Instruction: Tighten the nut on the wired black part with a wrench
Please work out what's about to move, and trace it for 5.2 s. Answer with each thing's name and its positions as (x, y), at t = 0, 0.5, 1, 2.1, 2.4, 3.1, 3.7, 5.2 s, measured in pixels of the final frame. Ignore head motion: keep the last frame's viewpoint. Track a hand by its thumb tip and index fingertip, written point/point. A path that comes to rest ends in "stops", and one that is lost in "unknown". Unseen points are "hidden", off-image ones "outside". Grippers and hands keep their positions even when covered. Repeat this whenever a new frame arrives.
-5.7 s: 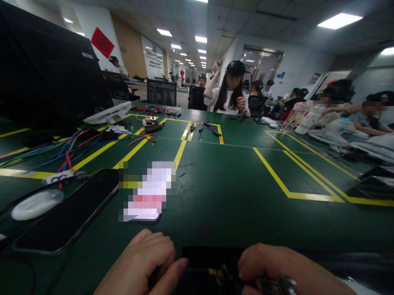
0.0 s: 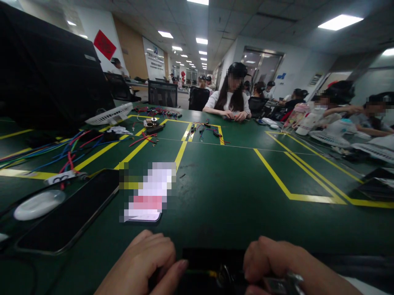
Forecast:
silver open-end wrench: hidden (260, 280) (259, 272) (251, 255) (270, 240) (262, 283) (259, 273) (263, 279)

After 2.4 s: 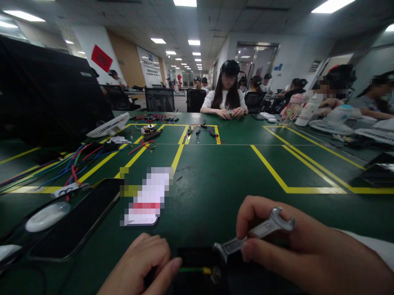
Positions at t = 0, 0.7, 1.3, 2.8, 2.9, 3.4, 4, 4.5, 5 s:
silver open-end wrench: (254, 234) (248, 276) (246, 267) (250, 273) (248, 274) (248, 272) (245, 258) (245, 253) (253, 269)
right hand: (241, 246)/(243, 247) (220, 287)/(225, 279) (241, 283)/(236, 282) (222, 263)/(226, 266) (218, 262)/(222, 262) (242, 275)/(235, 277) (240, 274)/(235, 272) (242, 272)/(236, 273) (244, 279)/(245, 285)

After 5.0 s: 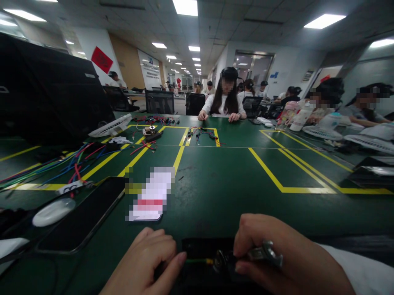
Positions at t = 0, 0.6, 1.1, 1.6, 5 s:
silver open-end wrench: (251, 255) (247, 257) (245, 250) (243, 244) (253, 247)
right hand: (244, 264)/(245, 267) (241, 263)/(239, 265) (238, 262)/(238, 261) (241, 263)/(236, 264) (246, 253)/(245, 253)

